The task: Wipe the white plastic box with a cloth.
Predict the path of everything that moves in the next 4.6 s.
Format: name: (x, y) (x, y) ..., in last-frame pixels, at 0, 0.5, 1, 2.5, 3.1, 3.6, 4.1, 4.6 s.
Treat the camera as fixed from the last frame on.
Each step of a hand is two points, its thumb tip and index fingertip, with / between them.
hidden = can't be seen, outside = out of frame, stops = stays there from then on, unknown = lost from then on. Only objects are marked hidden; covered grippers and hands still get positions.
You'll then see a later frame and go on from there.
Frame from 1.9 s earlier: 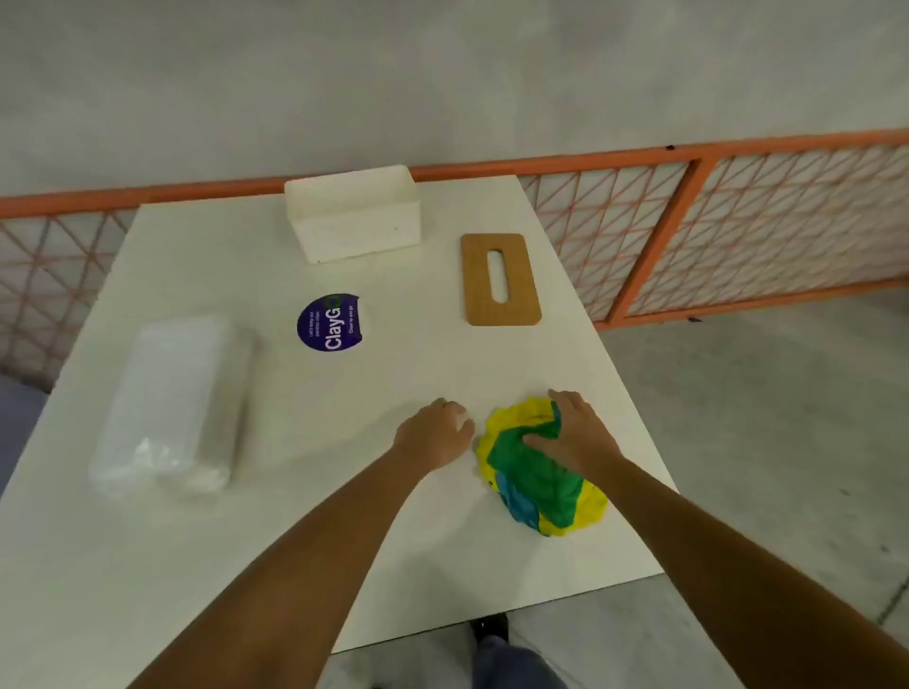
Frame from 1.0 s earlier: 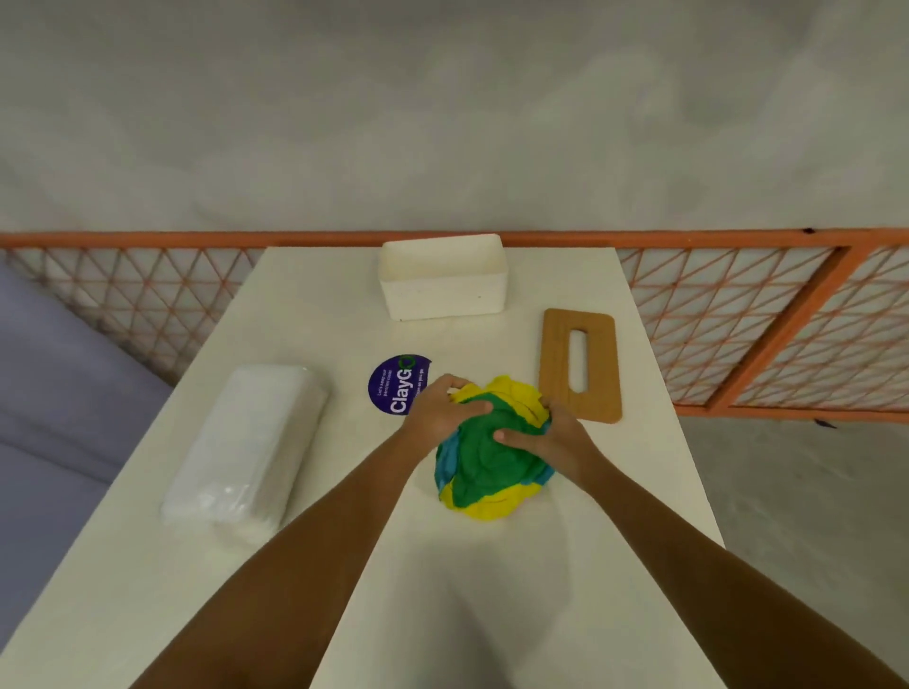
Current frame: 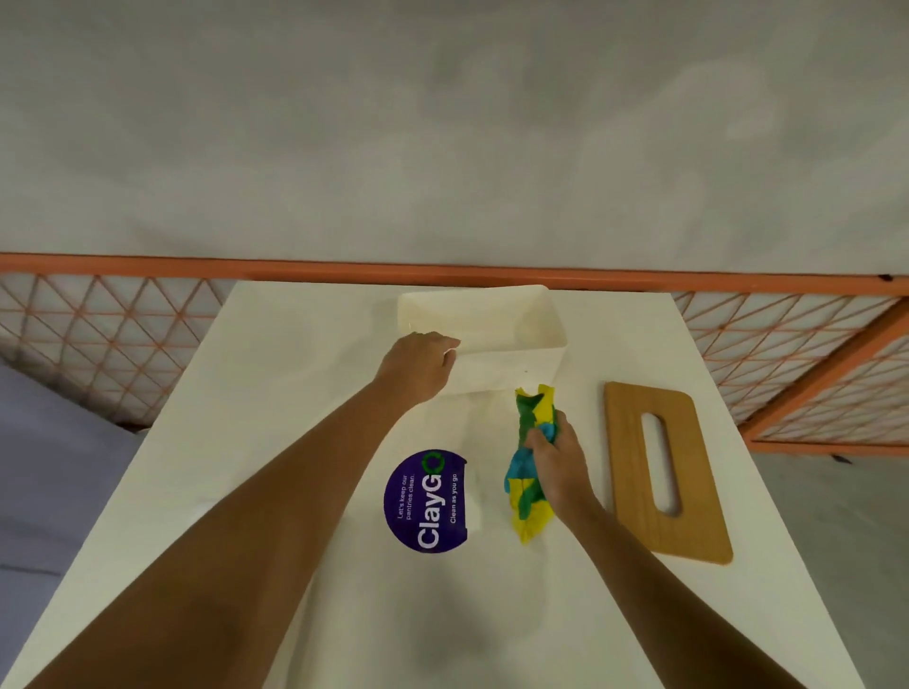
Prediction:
yellow, green and blue cloth: (530, 463) (547, 502) (581, 648) (533, 681) outside outside outside (576, 641)
white plastic box: (483, 338) (479, 386) (477, 517) (489, 559) (497, 560) (497, 569) (494, 571) (491, 588)
left hand: (450, 345)/(455, 333) (465, 405)/(466, 407) (451, 504)/(454, 501) (439, 548)/(442, 546) (450, 548)/(445, 537) (446, 545)/(448, 533) (445, 545)/(450, 553) (463, 558)/(474, 548)
right hand: (528, 431)/(525, 421) (547, 462)/(543, 448) (567, 591)/(564, 566) outside/(417, 629) outside outside outside/(516, 648) (548, 601)/(536, 542)

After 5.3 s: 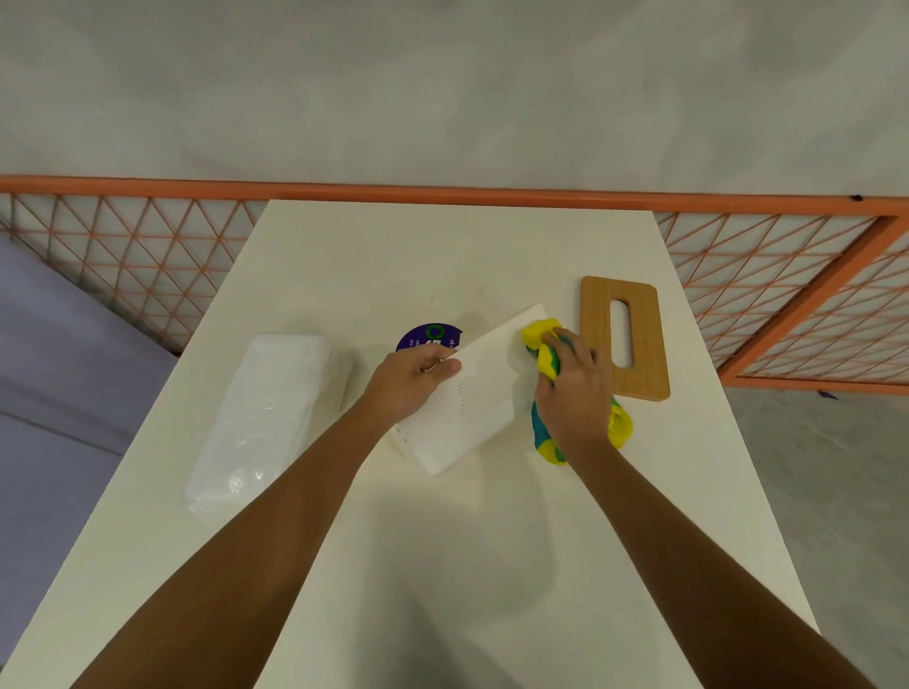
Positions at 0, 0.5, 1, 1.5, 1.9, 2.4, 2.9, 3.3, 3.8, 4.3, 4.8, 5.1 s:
yellow, green and blue cloth: (554, 395) (556, 421) (522, 429) (529, 381) (563, 387) (638, 465) (619, 508) (640, 510) (596, 432) (494, 375) (471, 381) (475, 393)
white plastic box: (480, 389) (477, 387) (478, 388) (471, 402) (485, 400) (509, 401) (494, 399) (499, 395) (497, 383) (447, 368) (437, 350) (437, 348)
left hand: (454, 359)/(459, 361) (450, 358)/(458, 363) (452, 358)/(456, 360) (458, 363)/(463, 365) (467, 366)/(474, 374) (485, 418)/(488, 415) (517, 426)/(506, 398) (590, 431)/(575, 428) (505, 365)/(528, 376) (437, 319)/(465, 327) (417, 303)/(441, 318) (406, 298)/(431, 308)
right hand: (548, 369)/(549, 342) (549, 408)/(549, 371) (516, 428)/(515, 387) (514, 370)/(518, 339) (554, 319)/(557, 316) (613, 402)/(613, 401) (592, 442)/(590, 450) (627, 428)/(618, 441) (576, 368)/(565, 368) (470, 375)/(447, 339) (459, 394)/(429, 350) (464, 402)/(432, 361)

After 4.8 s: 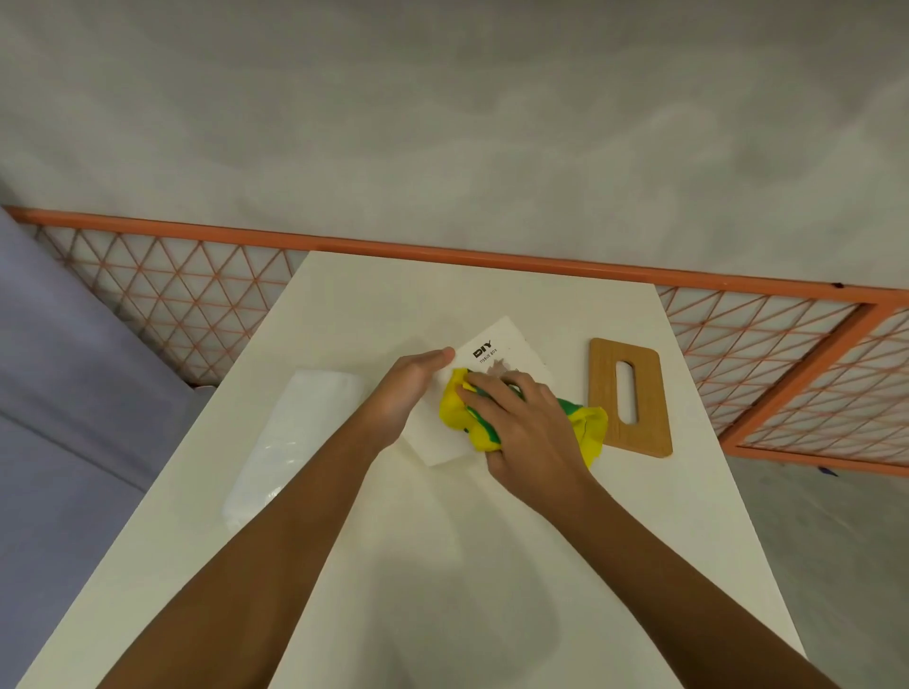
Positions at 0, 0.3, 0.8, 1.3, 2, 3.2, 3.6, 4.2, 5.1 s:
yellow, green and blue cloth: (500, 420) (503, 432) (535, 416) (552, 418) (533, 463) (623, 497) (608, 531) (590, 529) (495, 470)
white plastic box: (469, 392) (469, 391) (470, 411) (479, 411) (478, 403) (525, 436) (497, 438) (494, 433) (452, 436)
left hand: (455, 350)/(474, 365) (446, 345)/(465, 355) (470, 364)/(478, 386) (483, 368)/(484, 390) (469, 355)/(473, 371) (527, 451)/(528, 453) (473, 488)/(474, 484) (532, 490)/(536, 480) (413, 419)/(422, 445)
right hand: (489, 431)/(464, 391) (493, 438)/(466, 400) (509, 379)/(494, 360) (534, 351)/(534, 328) (527, 442)/(510, 406) (619, 429)/(620, 434) (594, 463)/(594, 466) (584, 464)/(585, 470) (469, 441)/(442, 417)

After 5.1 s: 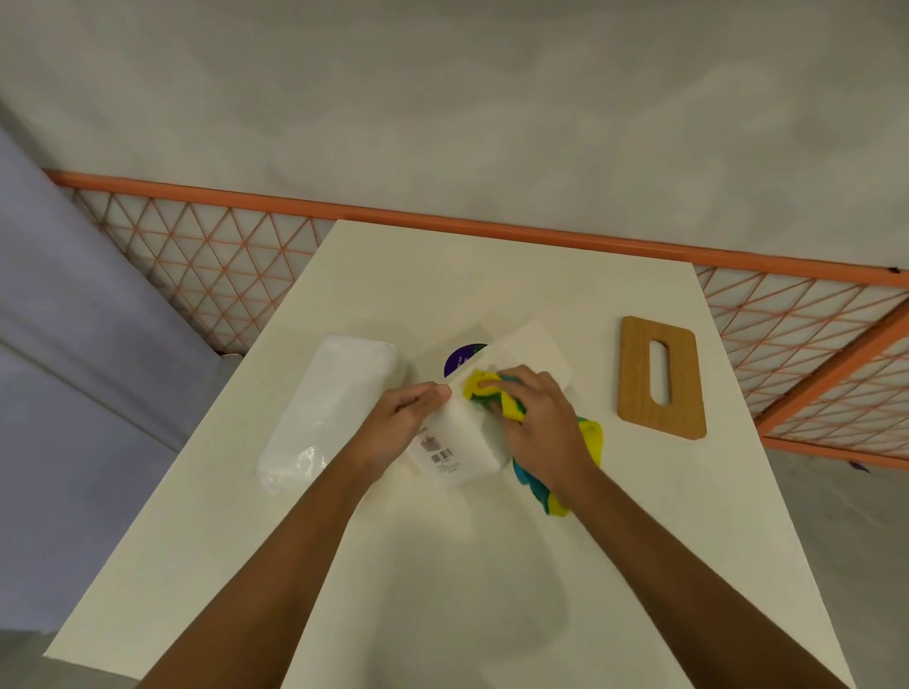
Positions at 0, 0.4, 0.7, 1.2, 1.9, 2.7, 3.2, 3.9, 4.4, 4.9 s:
yellow, green and blue cloth: (528, 440) (510, 419) (507, 413) (514, 460) (507, 486) (542, 434) (567, 477) (587, 472) (576, 449) (587, 445)
white plastic box: (486, 403) (475, 400) (477, 393) (485, 397) (486, 399) (487, 419) (500, 415) (498, 418) (502, 434) (506, 428)
left hand: (447, 385)/(454, 411) (438, 363)/(457, 378) (441, 354)/(460, 367) (441, 355)/(421, 388) (450, 372)/(447, 406) (459, 392)/(435, 428) (462, 379)/(442, 419) (466, 382)/(448, 422) (477, 402)/(440, 433) (473, 404)/(438, 436)
right hand: (502, 410)/(475, 385) (477, 396)/(451, 371) (474, 378)/(453, 354) (487, 445)/(465, 415) (488, 454)/(473, 427) (525, 385)/(518, 365) (551, 421)/(546, 402) (569, 406)/(569, 396) (566, 393)/(560, 374) (585, 381)/(587, 387)

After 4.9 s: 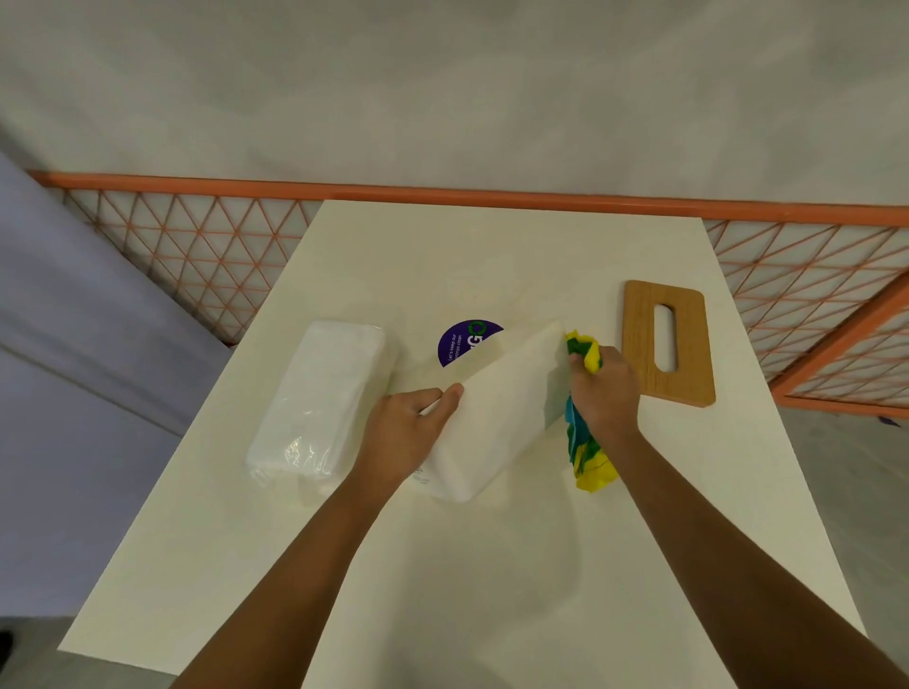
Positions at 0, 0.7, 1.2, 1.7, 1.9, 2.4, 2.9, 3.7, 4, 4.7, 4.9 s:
yellow, green and blue cloth: (584, 420) (643, 478) (666, 499) (684, 511) (691, 511) (694, 418) (608, 419) (571, 353) (575, 350) (571, 374) (598, 381)
white plastic box: (491, 409) (539, 409) (559, 407) (561, 402) (560, 401) (577, 378) (513, 353) (483, 346) (487, 342) (492, 350) (494, 353)
left hand: (457, 385)/(419, 421) (518, 433)/(480, 457) (536, 452)/(491, 449) (676, 425)/(648, 413) (670, 420)/(650, 412) (587, 343)/(581, 369) (496, 312)/(506, 338) (465, 281)/(487, 291) (473, 282)/(493, 292) (486, 289)/(500, 309) (484, 295)/(477, 328)
right hand: (579, 353)/(582, 359) (653, 422)/(653, 431) (669, 437)/(666, 445) (680, 445)/(674, 451) (688, 443)/(682, 450) (679, 355)/(681, 364) (568, 396)/(529, 377) (520, 359)/(482, 341) (526, 350)/(484, 342) (526, 339)/(502, 315) (559, 332)/(542, 310)

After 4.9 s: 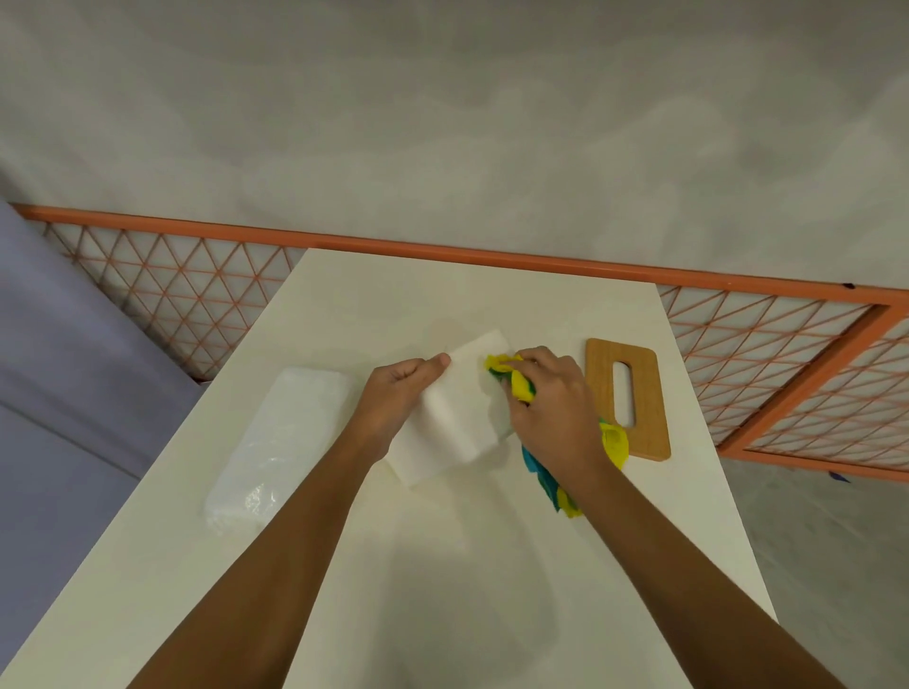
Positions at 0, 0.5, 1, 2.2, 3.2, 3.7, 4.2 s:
yellow, green and blue cloth: (548, 438) (539, 437) (566, 449) (601, 491) (577, 551) (521, 570) (501, 541)
white plastic box: (454, 408) (458, 419) (468, 422) (489, 446) (465, 443) (468, 437) (444, 434)
left hand: (447, 354)/(440, 384) (461, 374)/(470, 397) (458, 377)/(453, 408) (499, 424)/(455, 455) (524, 501)/(517, 470) (462, 480)/(463, 501) (421, 468)/(421, 493)
right hand: (514, 390)/(500, 369) (513, 382)/(503, 366) (532, 370)/(538, 375) (577, 422)/(575, 430) (566, 485)/(563, 492) (499, 531)/(482, 495) (482, 511)/(465, 474)

